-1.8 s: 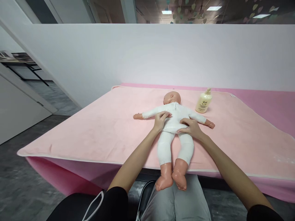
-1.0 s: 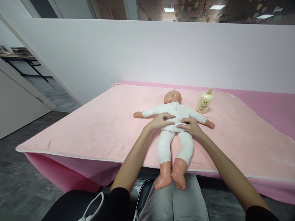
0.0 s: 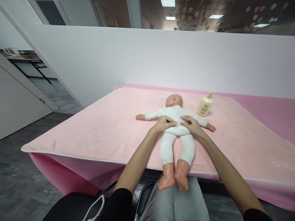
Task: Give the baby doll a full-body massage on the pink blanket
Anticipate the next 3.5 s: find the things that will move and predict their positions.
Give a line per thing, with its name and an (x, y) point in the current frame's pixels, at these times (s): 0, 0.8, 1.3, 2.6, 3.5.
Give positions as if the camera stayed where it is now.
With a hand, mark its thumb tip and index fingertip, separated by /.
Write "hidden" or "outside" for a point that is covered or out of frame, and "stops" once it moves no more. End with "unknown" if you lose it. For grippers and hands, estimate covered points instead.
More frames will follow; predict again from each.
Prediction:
left hand: (177, 126)/(177, 124) (174, 118)/(176, 115) (175, 118)/(176, 117) (173, 115)/(174, 107) (171, 113)/(173, 112)
right hand: (180, 123)/(180, 118) (178, 121)/(177, 120) (178, 121)/(177, 120) (180, 116)/(179, 116) (180, 112)/(181, 108)

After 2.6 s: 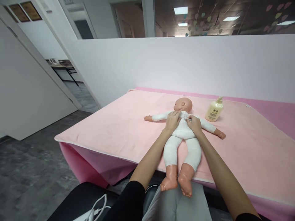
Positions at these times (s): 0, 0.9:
right hand: (187, 119)/(186, 119) (187, 116)/(189, 112)

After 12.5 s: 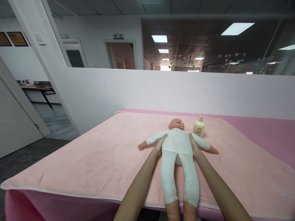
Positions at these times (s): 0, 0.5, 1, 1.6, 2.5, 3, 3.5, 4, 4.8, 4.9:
left hand: (168, 134)/(170, 136) (165, 140)/(162, 144) (165, 138)/(163, 143) (173, 123)/(174, 121) (172, 123)/(173, 121) (175, 123)/(174, 119) (170, 123)/(174, 120) (175, 123)/(174, 119) (171, 123)/(174, 120) (172, 123)/(174, 119)
right hand: (188, 134)/(183, 136) (192, 153)/(190, 149) (187, 151)/(191, 139) (184, 124)/(185, 122) (179, 124)/(179, 120) (178, 124)/(178, 120) (181, 125)/(179, 120) (178, 123)/(180, 120) stops

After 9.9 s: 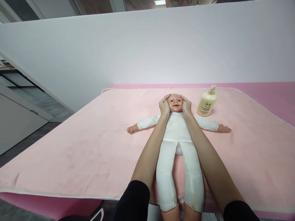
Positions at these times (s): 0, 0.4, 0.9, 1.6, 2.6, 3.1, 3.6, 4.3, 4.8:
left hand: (167, 100)/(171, 95) (172, 98)/(171, 94) (167, 100)/(171, 95) (179, 106)/(172, 94) (172, 108)/(170, 99) (176, 108)/(167, 99) (173, 107)/(169, 99) (175, 108)/(169, 100) (172, 105)/(169, 99)
right hand: (182, 100)/(179, 95) (178, 98)/(179, 95) (181, 99)/(179, 95) (185, 100)/(182, 99) (178, 109)/(182, 99) (177, 108)/(181, 99) (179, 107)/(181, 99) (177, 109)/(182, 100) (180, 108)/(181, 100)

